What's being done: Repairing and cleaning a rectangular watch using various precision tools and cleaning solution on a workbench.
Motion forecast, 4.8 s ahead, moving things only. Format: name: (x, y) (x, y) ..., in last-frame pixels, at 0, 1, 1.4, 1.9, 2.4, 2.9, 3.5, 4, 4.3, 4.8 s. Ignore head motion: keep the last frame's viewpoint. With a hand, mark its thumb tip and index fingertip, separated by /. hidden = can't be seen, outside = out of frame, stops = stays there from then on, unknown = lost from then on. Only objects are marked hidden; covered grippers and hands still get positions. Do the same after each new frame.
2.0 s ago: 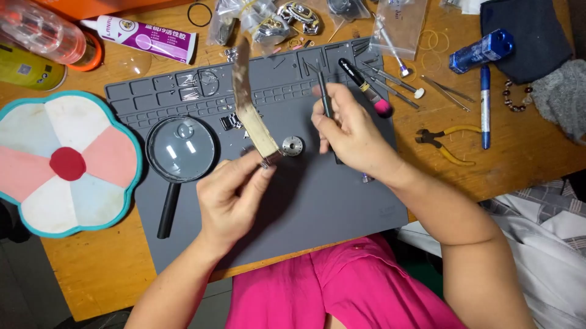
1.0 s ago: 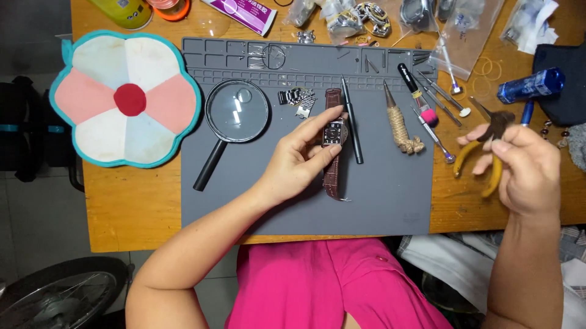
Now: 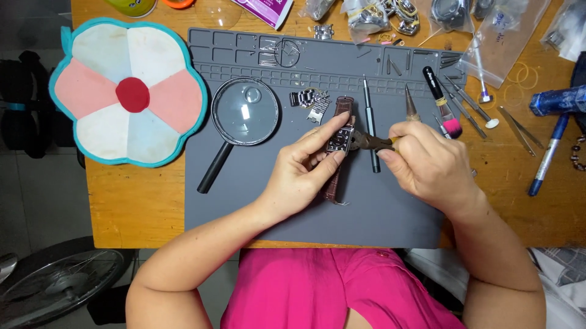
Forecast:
rectangular watch with brown leather strap: (341, 141) (339, 150) (337, 152) (339, 152) (344, 144) (335, 155) (339, 161) (344, 169) (335, 162) (345, 137)
yellow-handled end-cutting pliers: (383, 143) (377, 152) (376, 155) (377, 156) (384, 147) (377, 154) (363, 167) (365, 177) (371, 164) (400, 138)
left hand: (341, 155)/(342, 116) (348, 161)/(353, 126) (347, 166)/(349, 129) (346, 168)/(345, 128) (351, 159)/(353, 135) (338, 127)/(359, 149) (337, 142)/(340, 164) (345, 161)/(333, 170) (330, 139)/(345, 163) (343, 143)/(351, 141)
right hand: (384, 152)/(399, 153) (366, 159)/(393, 166) (367, 163)/(393, 171) (369, 162)/(392, 171) (373, 155)/(402, 164) (363, 163)/(389, 167) (359, 169)/(383, 188) (362, 180)/(391, 199) (361, 174)/(387, 180) (393, 145)/(404, 155)

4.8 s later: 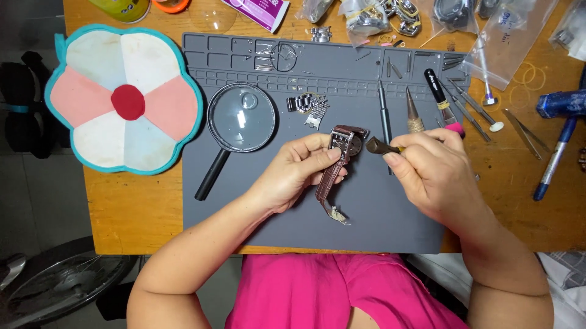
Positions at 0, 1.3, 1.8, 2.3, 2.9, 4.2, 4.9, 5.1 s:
rectangular watch with brown leather strap: (340, 146) (343, 148) (343, 155) (349, 152) (339, 160) (333, 154) (344, 156) (342, 156)
yellow-handled end-cutting pliers: (396, 150) (389, 153) (393, 157) (379, 163) (385, 160) (415, 142) (394, 156) (390, 156)
left hand: (338, 154)/(346, 150) (346, 167)/(350, 132) (347, 177)/(359, 132) (341, 163)/(351, 137) (345, 180)/(352, 145) (338, 160)/(350, 137) (351, 177)/(354, 123) (351, 178)/(355, 125)
right hand: (389, 155)/(401, 164) (372, 158)/(402, 169) (372, 165)/(404, 170) (375, 163)/(401, 183) (372, 170)/(397, 172) (408, 143)/(425, 161) (376, 162)/(411, 169) (371, 161)/(406, 171)

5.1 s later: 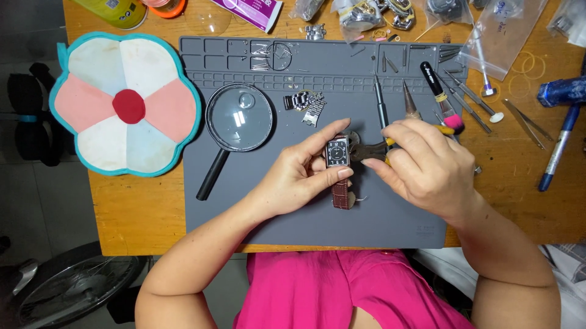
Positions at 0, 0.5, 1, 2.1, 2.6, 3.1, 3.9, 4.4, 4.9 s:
rectangular watch with brown leather strap: (337, 152) (339, 162) (349, 178) (342, 169) (309, 137) (337, 143) (347, 158) stops
yellow-handled end-cutting pliers: (383, 150) (379, 167) (389, 179) (388, 169) (513, 137) (516, 161) (499, 172) stops
left hand: (346, 173)/(348, 121) (346, 178)/(351, 142) (351, 189)/(364, 165) (351, 186)/(358, 151) (321, 155)/(318, 113) (341, 166)/(333, 126) (347, 181)/(339, 130) stops
right hand: (366, 155)/(401, 164) (371, 166)/(396, 179) (385, 184)/(405, 187) (371, 175)/(408, 180) (499, 137)/(518, 157) (511, 161)/(518, 175) (360, 148)/(356, 137) (352, 151)/(356, 136) (354, 150)/(358, 136)

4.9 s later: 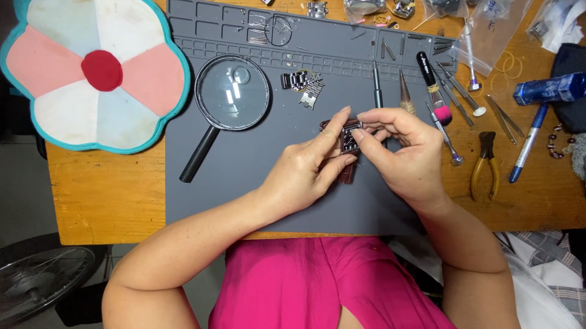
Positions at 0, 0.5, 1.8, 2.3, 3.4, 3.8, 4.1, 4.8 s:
rectangular watch with brown leather strap: (352, 139) (349, 136) (349, 136) (349, 137) (347, 134) stops
left hand: (348, 161)/(345, 111) (349, 159)/(346, 105) (347, 161)/(345, 105) (347, 161)/(346, 106) (342, 157)/(338, 107) stops
right hand: (357, 131)/(363, 116) (366, 126)/(364, 116) (387, 125)/(359, 125) (386, 127)/(350, 130) (396, 138)/(359, 134) (415, 123)/(381, 119) (415, 125)/(382, 124) (364, 164)/(354, 142)

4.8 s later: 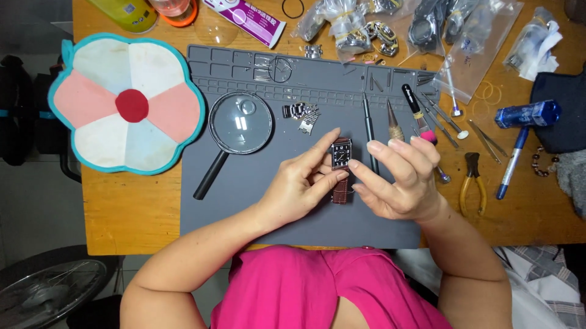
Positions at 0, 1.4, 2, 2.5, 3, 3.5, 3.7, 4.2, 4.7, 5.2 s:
thin silver probe tool: (441, 129) (441, 129) (441, 129) (437, 111) (470, 97) (442, 167) (412, 186) (396, 190) (393, 189) (391, 188)
left hand: (338, 176)/(333, 134) (339, 178)/(336, 137) (339, 174)/(335, 129) (337, 171)/(329, 122) (341, 172)/(334, 126) (342, 172)/(339, 129) (344, 176)/(338, 128) (342, 173)/(336, 133) stops
right hand: (358, 185)/(349, 167) (341, 184)/(338, 162) (519, 97)/(515, 96) (439, 119)/(444, 117) (477, 93)/(486, 78) (427, 171)/(419, 157) (396, 178)/(394, 172) (376, 179)/(377, 175) (374, 177)/(373, 172) (374, 178)/(371, 173)

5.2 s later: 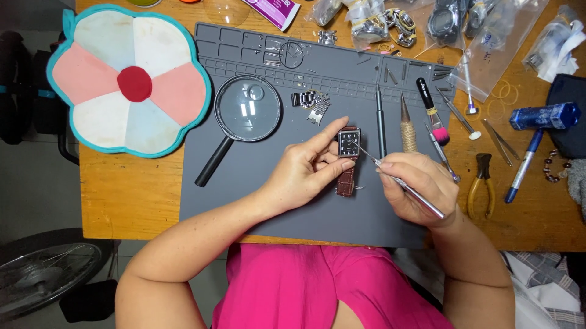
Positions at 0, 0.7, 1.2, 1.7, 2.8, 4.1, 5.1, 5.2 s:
thin silver probe tool: (400, 182) (403, 182) (399, 181) (401, 182) (399, 182) (373, 183) (382, 184) (381, 183)
right hand: (383, 170)/(381, 165) (386, 168)/(384, 165) (380, 170)/(380, 167) (384, 171)/(382, 166) (383, 173)/(380, 169) (369, 186)/(362, 177) (373, 187)/(369, 175) (372, 189)/(367, 174)

